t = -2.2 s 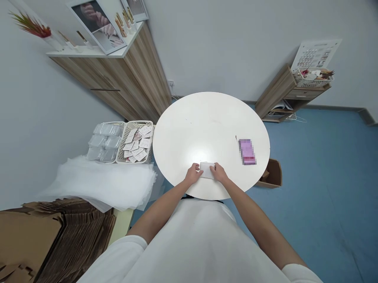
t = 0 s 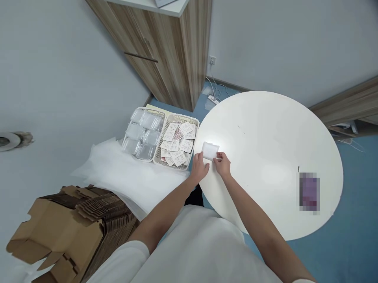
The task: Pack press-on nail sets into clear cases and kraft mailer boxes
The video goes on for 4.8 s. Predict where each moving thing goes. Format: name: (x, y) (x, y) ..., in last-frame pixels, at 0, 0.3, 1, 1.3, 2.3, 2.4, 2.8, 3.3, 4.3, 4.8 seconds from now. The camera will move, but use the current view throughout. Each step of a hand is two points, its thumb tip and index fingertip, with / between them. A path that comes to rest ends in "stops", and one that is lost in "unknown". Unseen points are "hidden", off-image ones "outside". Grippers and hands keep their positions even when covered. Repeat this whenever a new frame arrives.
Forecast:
kraft mailer box: (59, 234) (59, 234) (59, 234) (59, 234) (72, 235) (73, 235) (61, 241) (89, 234) (255, 204) (254, 190)
left hand: (207, 164)/(204, 152) (207, 165)/(204, 153) (207, 196)/(206, 189) (203, 224)/(198, 212) (88, 277)/(84, 265) (85, 279)/(82, 267) outside/(59, 282) (74, 275)/(37, 274) (232, 196)/(229, 190) (231, 186)/(228, 178)
right hand: (215, 159)/(217, 154) (215, 158)/(216, 153) (231, 192)/(229, 183) (217, 201)/(214, 197) (97, 221)/(93, 214) (96, 219)/(94, 214) (70, 234)/(74, 218) (120, 245)/(124, 220) (293, 228)/(285, 223) (278, 216)/(278, 207)

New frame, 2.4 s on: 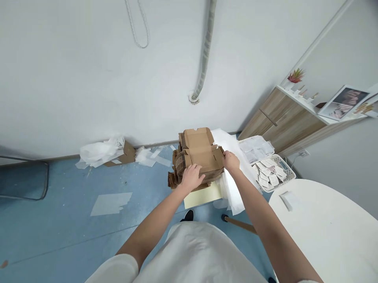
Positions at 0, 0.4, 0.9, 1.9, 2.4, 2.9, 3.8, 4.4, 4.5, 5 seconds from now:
kraft mailer box: (202, 153) (207, 151) (232, 161) outside (324, 279) (326, 280) (331, 280) (327, 277) (327, 278) (317, 272)
left hand: (204, 175)/(202, 169) (202, 172)/(198, 163) (216, 168)/(204, 152) (309, 247)/(306, 242) (302, 243)/(300, 235) (290, 275)/(300, 274) (304, 272)/(332, 268) outside/(331, 276) outside/(332, 277) (286, 255)/(291, 238)
right hand: (225, 158)/(224, 156) (233, 153)/(233, 149) (269, 179)/(270, 173) outside outside outside outside outside outside outside/(333, 282)

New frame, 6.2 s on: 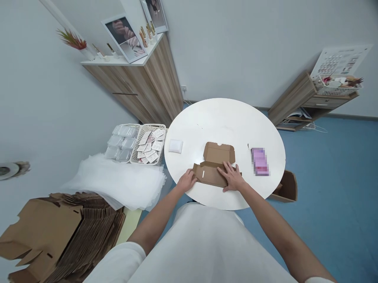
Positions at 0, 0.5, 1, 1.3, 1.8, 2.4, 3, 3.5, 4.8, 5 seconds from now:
kraft mailer box: (216, 166) (215, 167) (214, 168) (212, 168) (212, 165) (214, 164) (219, 164) (221, 163) (225, 158) (225, 158)
left hand: (196, 179)/(196, 176) (204, 177)/(201, 169) (201, 173)/(200, 169) (199, 175)/(198, 172) (201, 172)/(198, 169) (211, 185)/(198, 161) (209, 181)/(207, 174) (208, 180)/(207, 172) (176, 166)/(172, 161) (171, 154)/(166, 149)

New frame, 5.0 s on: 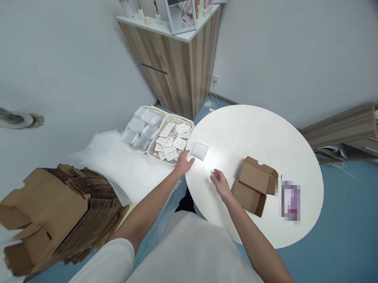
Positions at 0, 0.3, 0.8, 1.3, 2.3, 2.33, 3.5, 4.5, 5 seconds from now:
white foam-wrapped nail case: (199, 151) (201, 150) (204, 155) (248, 190) (248, 196) (248, 197) (247, 198) (247, 198) hidden
kraft mailer box: (253, 186) (253, 186) (253, 186) (253, 186) (253, 186) (253, 186) (252, 185) (253, 197) (245, 192)
left hand: (194, 159)/(190, 151) (197, 152)/(195, 144) (197, 158)/(198, 149) (237, 191)/(238, 179) (241, 202)/(243, 193) (241, 201)/(243, 195) (241, 161)/(238, 165) (243, 182)/(241, 183) (232, 193)/(228, 182)
right hand: (213, 176)/(214, 170) (206, 157)/(209, 154) (209, 160)/(211, 158) (254, 200)/(256, 194) (253, 206)/(250, 199) (253, 206)/(250, 199) (283, 181)/(268, 178) (278, 200)/(268, 192) (259, 205)/(260, 198)

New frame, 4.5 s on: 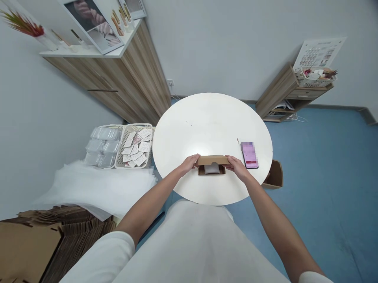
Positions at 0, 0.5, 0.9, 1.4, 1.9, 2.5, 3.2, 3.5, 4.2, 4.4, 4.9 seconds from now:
left hand: (199, 155)/(202, 157) (200, 169)/(195, 162) (199, 170)/(197, 165) (197, 165)/(197, 171) (197, 163)/(197, 163) (196, 157)/(199, 151) stops
right hand: (229, 157)/(225, 155) (223, 169)/(225, 164) (221, 169)/(223, 166) (225, 166)/(220, 168) (224, 158)/(220, 161) (223, 153)/(225, 161) (223, 154)/(226, 163) (223, 155)/(224, 163) (222, 164)/(221, 161) (222, 166)/(222, 160) (221, 170)/(221, 163)

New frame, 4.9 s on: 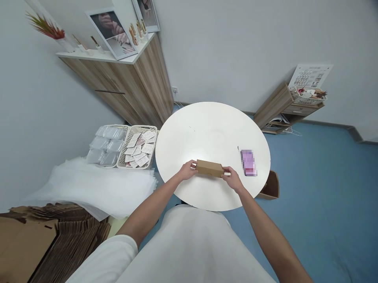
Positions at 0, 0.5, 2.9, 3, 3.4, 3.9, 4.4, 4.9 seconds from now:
kraft mailer box: (210, 168) (209, 177) (268, 186) (268, 184) (256, 183) (256, 183) hidden hidden
left hand: (198, 172)/(198, 165) (199, 178)/(193, 171) unknown
right hand: (222, 175)/(222, 169) (218, 179)/(222, 176) (325, 199)/(329, 196) (327, 200)/(331, 198) (322, 197)/(319, 192) (246, 182)/(241, 176) (193, 184)/(190, 183) (154, 170)/(153, 167)

